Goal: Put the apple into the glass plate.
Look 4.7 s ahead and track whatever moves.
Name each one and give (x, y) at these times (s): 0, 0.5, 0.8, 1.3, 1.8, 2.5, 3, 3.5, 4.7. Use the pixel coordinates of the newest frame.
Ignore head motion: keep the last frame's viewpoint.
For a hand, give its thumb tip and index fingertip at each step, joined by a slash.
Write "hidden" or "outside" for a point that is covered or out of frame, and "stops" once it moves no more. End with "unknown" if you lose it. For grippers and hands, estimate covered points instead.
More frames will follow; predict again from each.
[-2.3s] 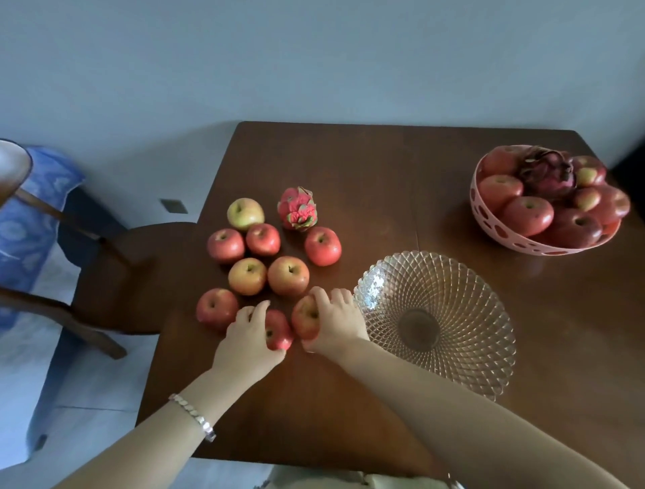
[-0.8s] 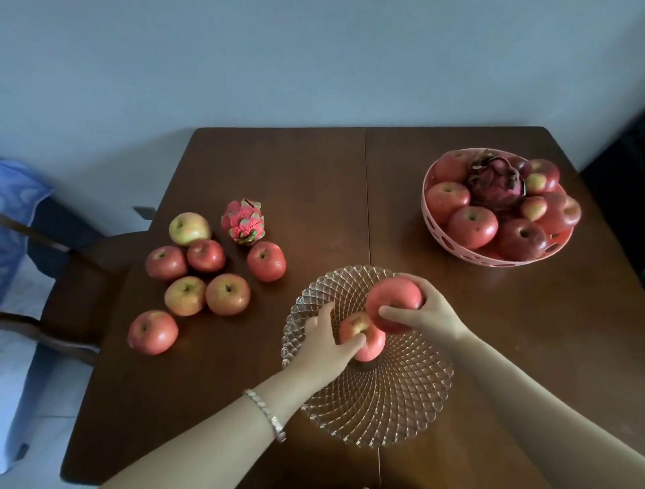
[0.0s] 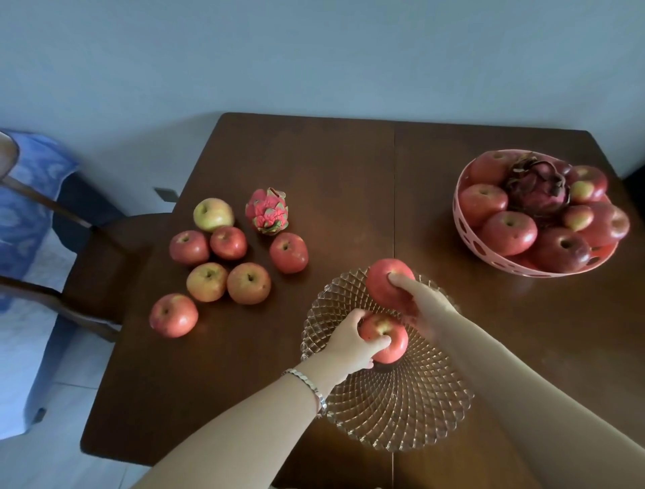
red apple: (390, 283) (386, 295) stops
orange-red apple: (249, 283) (249, 283) (249, 283) (249, 283) (284, 275) (433, 318) (433, 323) stops
yellow-orange apple: (207, 282) (207, 282) (207, 282) (207, 282) (207, 282) (207, 282) (207, 282) (207, 282) (332, 303)
left hand: (389, 336)/(373, 311) (390, 347)/(373, 317) (391, 345)/(377, 324) (286, 292)/(275, 252) (298, 300)/(275, 254) (406, 346)/(378, 279) (404, 350)/(376, 282) (397, 343)/(359, 290) (345, 335)/(334, 277)
right hand: (384, 281)/(392, 287) (379, 299)/(397, 283) (377, 295)/(401, 289) (380, 293)/(407, 275) (379, 300)/(384, 284) (427, 314)/(444, 301) (429, 316)/(447, 301) (434, 316)/(453, 308) (338, 317)/(359, 280)

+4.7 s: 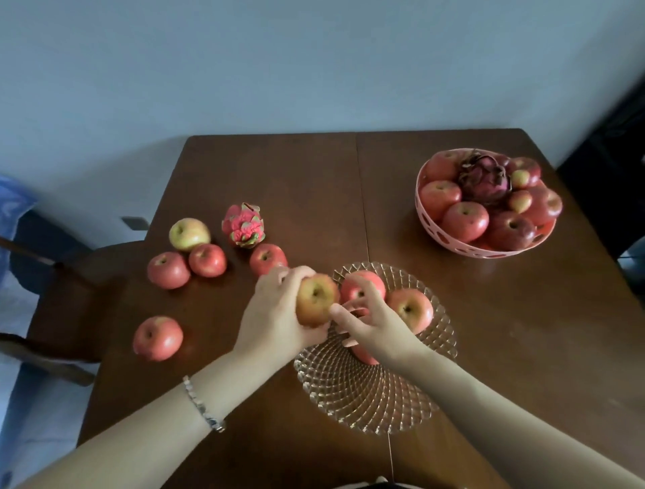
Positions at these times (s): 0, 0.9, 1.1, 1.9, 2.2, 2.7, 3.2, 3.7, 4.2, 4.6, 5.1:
yellow-orange apple: (315, 299) (415, 354) (413, 353) (418, 357) (418, 358) (420, 355) (423, 352) stops
deep red apple: (268, 260) (268, 260) (268, 260) (331, 315) (393, 400) (387, 392) (382, 389) (398, 394) stops
coral red apple: (157, 338) (157, 338) (157, 338) (157, 338) (157, 338) (157, 338) (157, 338) (160, 335) (140, 309) (112, 300) (231, 298)
pinkish red apple: (168, 270) (168, 270) (168, 270) (168, 270) (168, 270) (168, 270) (168, 270) (168, 270) (162, 270) (166, 286) (323, 323)
left hand: (331, 328)/(315, 275) (374, 341)/(365, 317) (311, 283)/(306, 263) (340, 344)/(348, 296) (401, 425)/(401, 364) (399, 430)/(377, 371) (391, 421)/(376, 371) (181, 344)/(144, 304) (159, 318)/(135, 285) (133, 307)/(110, 277) (253, 318)/(246, 270)
right hand: (323, 311)/(338, 276) (400, 369)/(422, 333) (399, 367)/(422, 330) (404, 355)/(413, 337) (410, 368)/(412, 341) (388, 419)/(376, 352) (386, 422)/(385, 360) (270, 346)/(285, 344) (174, 272)/(136, 255) (163, 305)/(139, 272) (288, 344)/(303, 298)

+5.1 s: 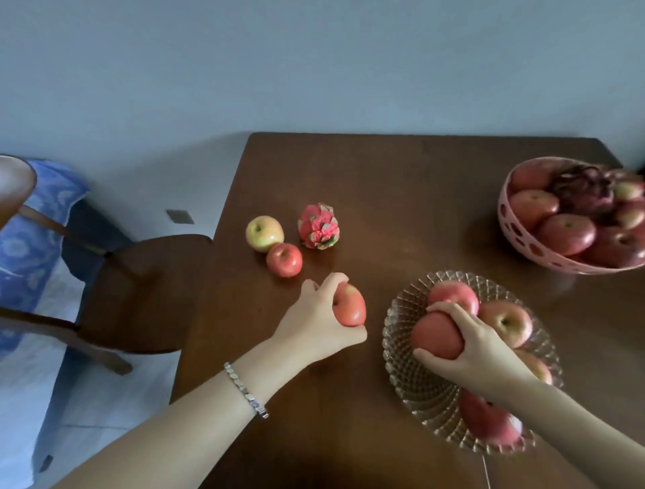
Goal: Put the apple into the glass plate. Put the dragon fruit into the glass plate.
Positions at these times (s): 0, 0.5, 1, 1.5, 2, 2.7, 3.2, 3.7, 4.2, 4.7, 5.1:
coral red apple: (344, 305) (405, 364) (422, 342) (437, 347) (438, 349) (430, 347) stops
pinkish red apple: (438, 337) (434, 394) (447, 402) stops
small red apple: (284, 260) (284, 260) (284, 260) (284, 260) (284, 260) (293, 260) (406, 284) (464, 333) (465, 341) stops
yellow-green apple: (264, 233) (264, 233) (264, 233) (264, 233) (264, 233) (264, 233) (264, 233) (264, 233) (264, 233) (278, 239) (422, 281)
left hand: (366, 327)/(352, 275) (424, 385)/(401, 321) (440, 363)/(403, 315) (452, 358)/(417, 320) (445, 358)/(427, 325) (305, 275)/(293, 244) (423, 307)/(416, 249) (430, 357)/(431, 328) (340, 266)/(326, 238) (294, 250)/(277, 223) (434, 308)/(437, 236)
right hand: (409, 358)/(417, 309) (422, 416)/(426, 363) (461, 436)/(436, 356) (453, 429)/(447, 366) (459, 425)/(443, 364) (376, 306)/(367, 295) (393, 317)/(398, 252) (443, 359)/(459, 301) (442, 288)/(443, 262) (411, 263)/(406, 254) (428, 305)/(424, 246)

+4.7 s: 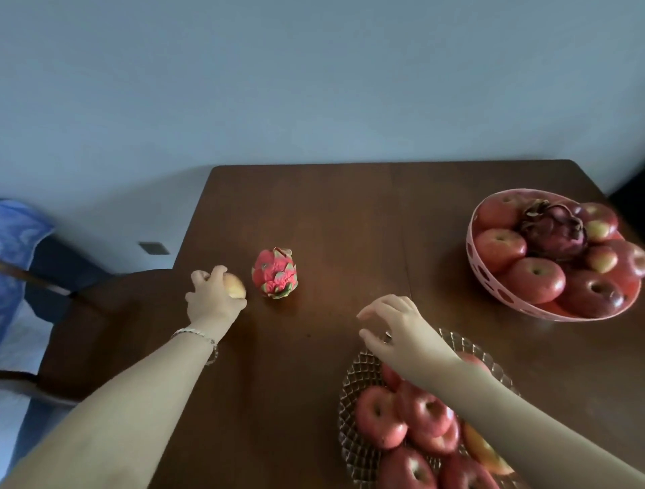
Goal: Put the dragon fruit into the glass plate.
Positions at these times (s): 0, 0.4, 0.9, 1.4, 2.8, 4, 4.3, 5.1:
small red apple: (423, 408) (423, 408) (423, 401) (410, 389) (421, 395) stops
yellow-green apple: (229, 288) (362, 355) (509, 443) (433, 460) (429, 444) stops
bright pink dragon fruit: (275, 272) (275, 272) (275, 272) (275, 272) (282, 274) (489, 413) (492, 420) (488, 414)
left hand: (245, 301)/(227, 272) (373, 391)/(373, 306) (411, 416)/(420, 366) (417, 425)/(425, 368) (300, 264)/(269, 260) (482, 459)/(431, 373) (475, 451)/(436, 379) (443, 459)/(340, 393)
right hand: (357, 327)/(353, 314) (360, 395)/(360, 318) outside/(510, 411) outside/(444, 428) (369, 294)/(363, 291) (468, 403)/(488, 369) (475, 388)/(470, 370) (522, 406)/(494, 364)

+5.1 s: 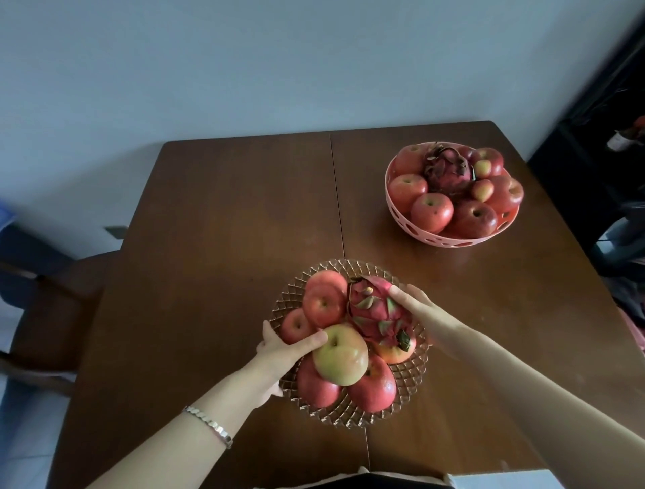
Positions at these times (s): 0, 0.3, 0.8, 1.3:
yellow-orange apple: (396, 347) (395, 342) (360, 243) (352, 225)
deep red apple: (372, 384) (366, 368) (324, 233) (317, 213)
coral red apple: (297, 327) (296, 316) (281, 202) (283, 183)
pinkish red apple: (316, 383) (312, 373) (286, 243) (284, 220)
small red apple: (324, 305) (323, 295) (305, 189) (305, 171)
yellow-green apple: (341, 354) (337, 350) (310, 235) (305, 210)
bright pink dragon fruit: (379, 312) (374, 300) (341, 189) (338, 171)
patterned glass plate: (349, 342) (349, 337) (326, 238) (320, 221)
left hand: (328, 335)/(270, 316) (327, 326)/(272, 304) (306, 192)/(271, 196) (295, 174)/(264, 176)
right hand: (386, 289)/(397, 282) (385, 287)/(381, 279) (352, 182)/(365, 187) (344, 169)/(363, 177)

